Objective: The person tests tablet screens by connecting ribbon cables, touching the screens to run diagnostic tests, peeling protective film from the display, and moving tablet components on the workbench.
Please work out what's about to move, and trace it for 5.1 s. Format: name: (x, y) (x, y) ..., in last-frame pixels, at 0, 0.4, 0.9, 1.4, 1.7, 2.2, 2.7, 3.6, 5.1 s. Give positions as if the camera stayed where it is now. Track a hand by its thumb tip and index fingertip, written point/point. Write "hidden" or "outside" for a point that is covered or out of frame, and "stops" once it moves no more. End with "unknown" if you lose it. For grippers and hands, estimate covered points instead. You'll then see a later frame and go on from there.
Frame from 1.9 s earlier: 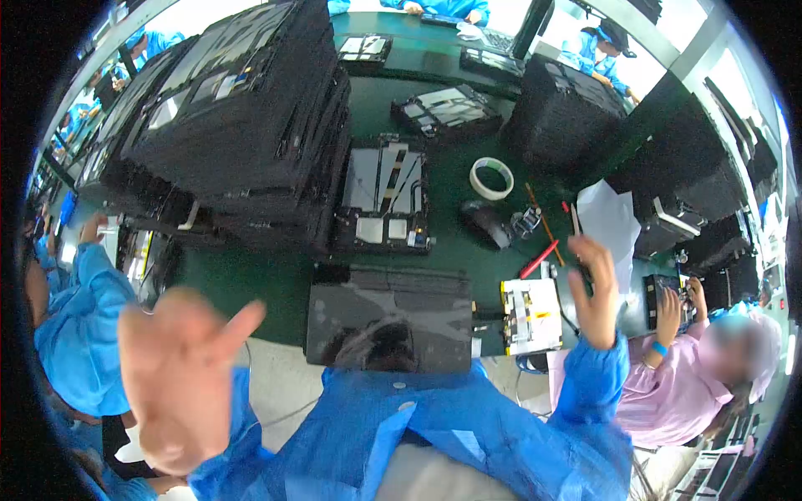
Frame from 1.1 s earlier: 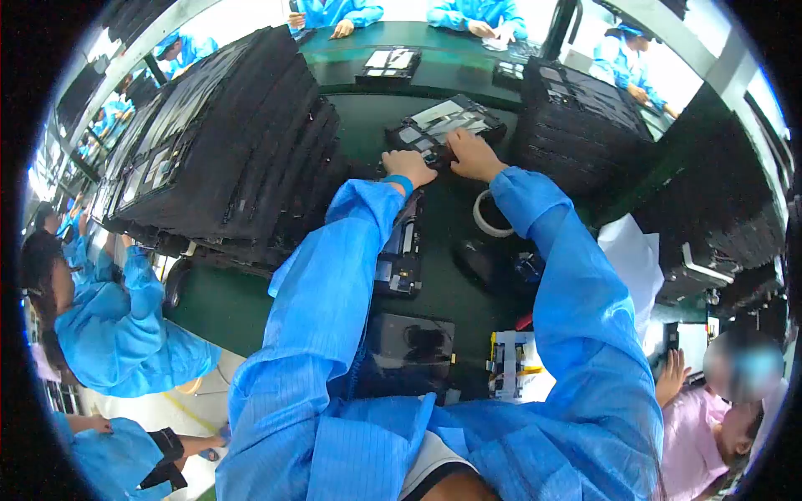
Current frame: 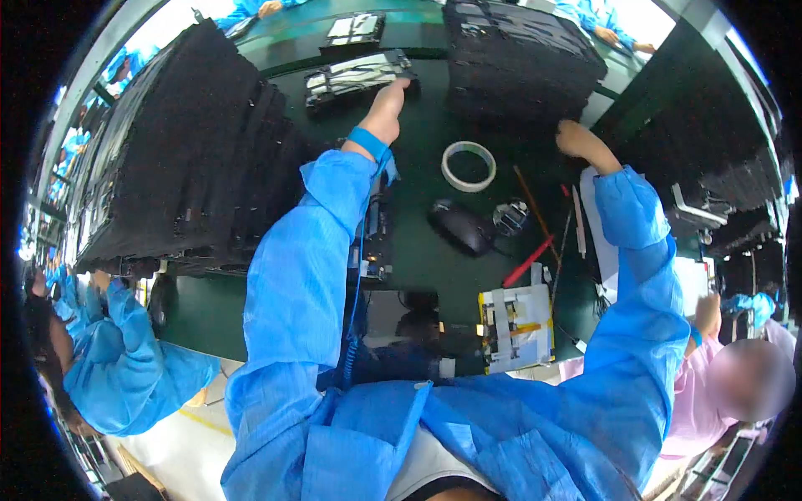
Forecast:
short stack of tablet screens: (358, 80) (333, 83) (333, 83) (333, 83) (333, 83) hidden hidden hidden hidden
tall stack of black tablet screens: (518, 65) (518, 65) (498, 64) (473, 77) (416, 117) (372, 158) (325, 156) (353, 269) (353, 269)
left hand: (406, 76)/(410, 82) (423, 74)/(435, 88) (418, 69)/(451, 72) (386, 63)/(421, 64) (357, 140)/(346, 160) (362, 238)/(343, 242) (337, 267)/(328, 267) (226, 383)/(228, 335) (286, 345)/(271, 305)
right hand: (530, 133)/(530, 137) (580, 103)/(563, 100) (552, 84)/(534, 82) (528, 88)/(529, 67) (500, 89)/(493, 67) (465, 93)/(458, 73) (435, 105)/(427, 89) (461, 128)/(450, 109) (531, 317)/(527, 295)

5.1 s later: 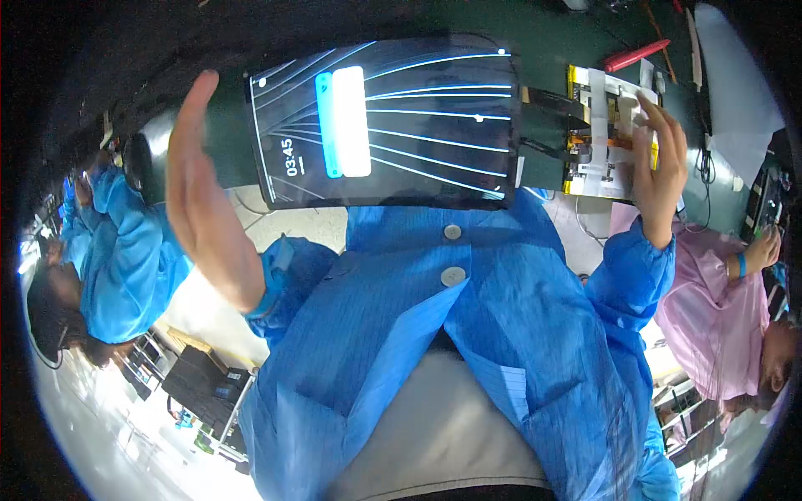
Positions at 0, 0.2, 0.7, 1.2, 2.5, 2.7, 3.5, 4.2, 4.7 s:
tablet screen with ribbon cables: (386, 123) (386, 123) (386, 123) (386, 123) (386, 123) (384, 129) (403, 116) (399, 122) (399, 122)
clear protective film: (386, 123) (386, 123) (386, 123) (386, 123) (386, 123) (386, 123) (386, 123) (410, 131) (385, 155)
left hand: (206, 140)/(198, 85) (115, 346)/(87, 172) (233, 211)/(203, 135) (225, 226)/(188, 148) (284, 214)/(246, 148) (255, 160)/(236, 114) (250, 84)/(264, 68) (275, 203)/(276, 199) (215, 129)/(254, 85)
right hand: (641, 131)/(643, 98) (671, 184)/(678, 130) (568, 245)/(605, 181) (408, 252)/(400, 211) (448, 236)/(440, 202) (469, 229)/(463, 185) (326, 253)/(307, 232) (466, 173)/(456, 143) (479, 186)/(486, 180)

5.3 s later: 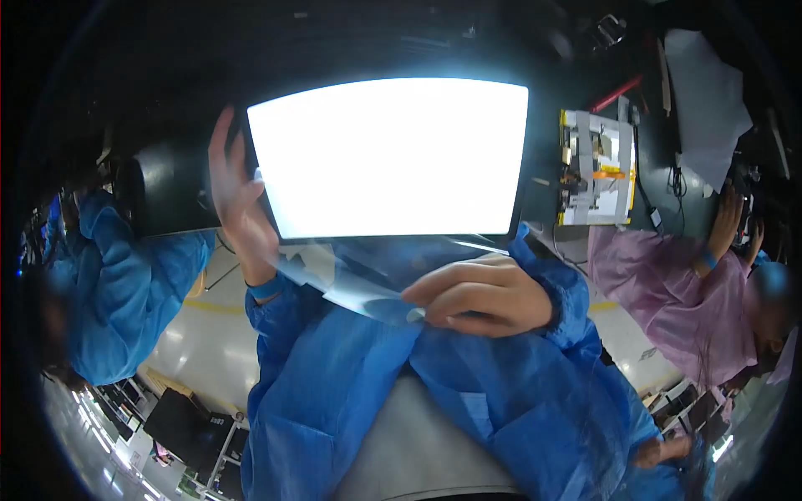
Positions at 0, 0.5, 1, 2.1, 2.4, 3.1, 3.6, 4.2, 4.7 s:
clear protective film: (370, 276) (358, 284) (392, 223) (390, 197) (379, 219) (400, 226) (361, 167) (305, 181) (391, 164)
left hand: (259, 172)/(228, 113) (260, 215)/(254, 205) (318, 319)/(323, 269) (245, 186)/(251, 137) (236, 193)/(231, 153) (356, 316)/(361, 298) (248, 225)/(243, 206) (227, 234)/(214, 188) (419, 222)/(430, 194)
right hand: (443, 328)/(438, 315) (464, 297)/(457, 288) (515, 221)/(501, 232) (543, 162)/(537, 158) (533, 194)/(549, 185) (485, 234)/(480, 209) (497, 214)/(497, 206) (405, 348)/(367, 323) (546, 255)/(541, 245)

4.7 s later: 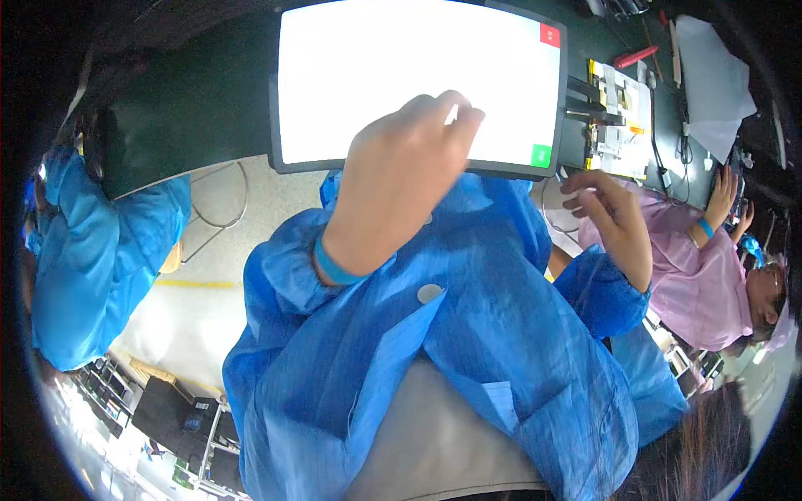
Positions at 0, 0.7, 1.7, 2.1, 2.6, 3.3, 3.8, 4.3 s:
tablet screen with ribbon cables: (420, 83) (420, 83) (420, 83) (420, 83) (420, 83) (412, 98) (401, 101) (401, 96)
clear protective film: (420, 85) (409, 97) stops
black cable with silver USB plug: hidden (690, 173) (696, 168) (628, 141) (655, 126) (592, 121) (570, 113) (564, 111)
left hand: (460, 141)/(477, 109) (566, 83)/(588, 27) (579, 71)/(582, 21) (580, 70)/(587, 23) (358, 134)/(325, 49) (299, 56)/(258, 22) (283, 55)/(259, 27) (297, 52)/(261, 23)
right hand: (580, 195)/(571, 186) (654, 164)/(649, 166) (647, 170)/(644, 135) (597, 149)/(592, 101) (643, 138)/(639, 117) (594, 135)/(604, 131) (580, 131)/(582, 121) (573, 126)/(577, 116)

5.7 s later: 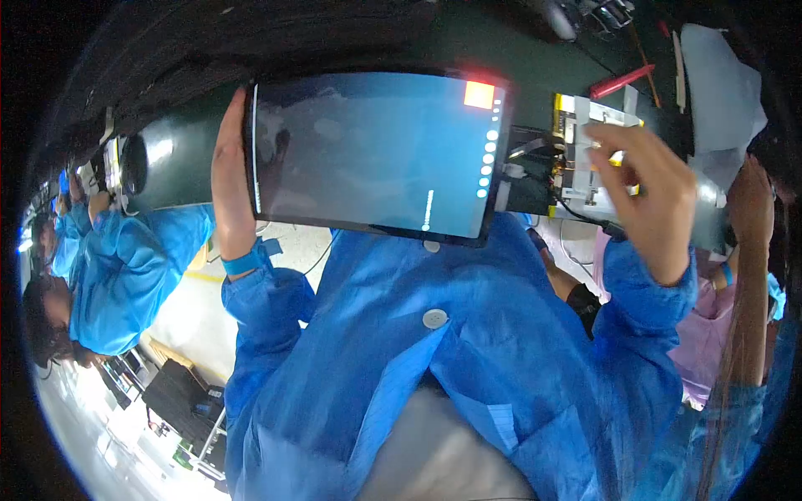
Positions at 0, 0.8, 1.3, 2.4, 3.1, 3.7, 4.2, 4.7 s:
black cable with silver USB plug: (514, 170) (514, 170) (514, 170) (526, 180) (535, 182) (578, 207) (567, 207) (522, 190)
left hand: (241, 128)/(236, 90) (246, 142)/(240, 99) (229, 143)/(235, 107) (506, 205)/(509, 93) (511, 193)/(522, 88) (378, 217)/(357, 139) (337, 216)/(299, 161) (273, 163)/(247, 115)
right hand: (587, 152)/(594, 134) (617, 51)/outside (543, 17)/outside (547, 201)/(560, 187) (555, 203)/(554, 189) (585, 217)/(555, 232) (568, 221)/(565, 213) (534, 207)/(538, 193)

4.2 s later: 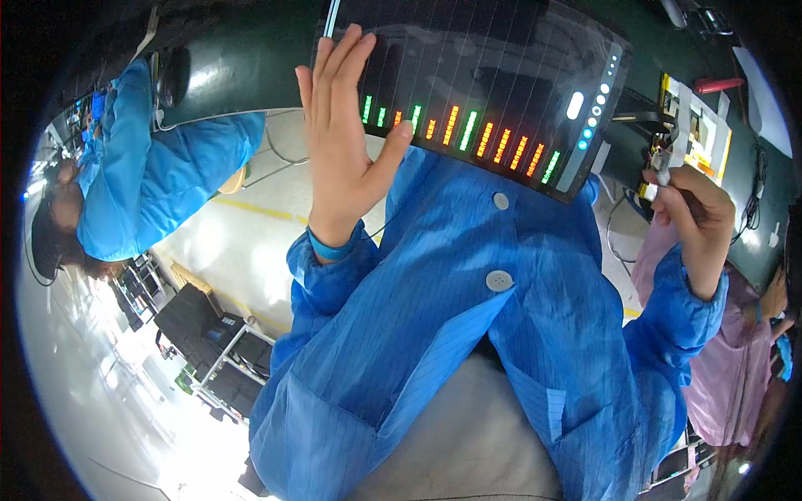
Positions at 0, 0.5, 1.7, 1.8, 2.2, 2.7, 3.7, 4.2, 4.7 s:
black cable with silver USB plug: (663, 173) (614, 143) (602, 120) (602, 120) (602, 120) (602, 120) (602, 120) (616, 126) (609, 127)
left hand: (403, 118)/(372, 41) (338, 44)/(314, 1) (251, 67)/(260, 27) (232, 76)/(241, 41) (241, 37)/(254, 4) (246, 31)/outside (526, 154)/(572, 101) (596, 129)/(615, 30) (594, 130)/(599, 27)
right hand: (661, 188)/(658, 179) (626, 164)/(632, 150) (634, 164)/(646, 133) (680, 163)/(693, 131) unknown

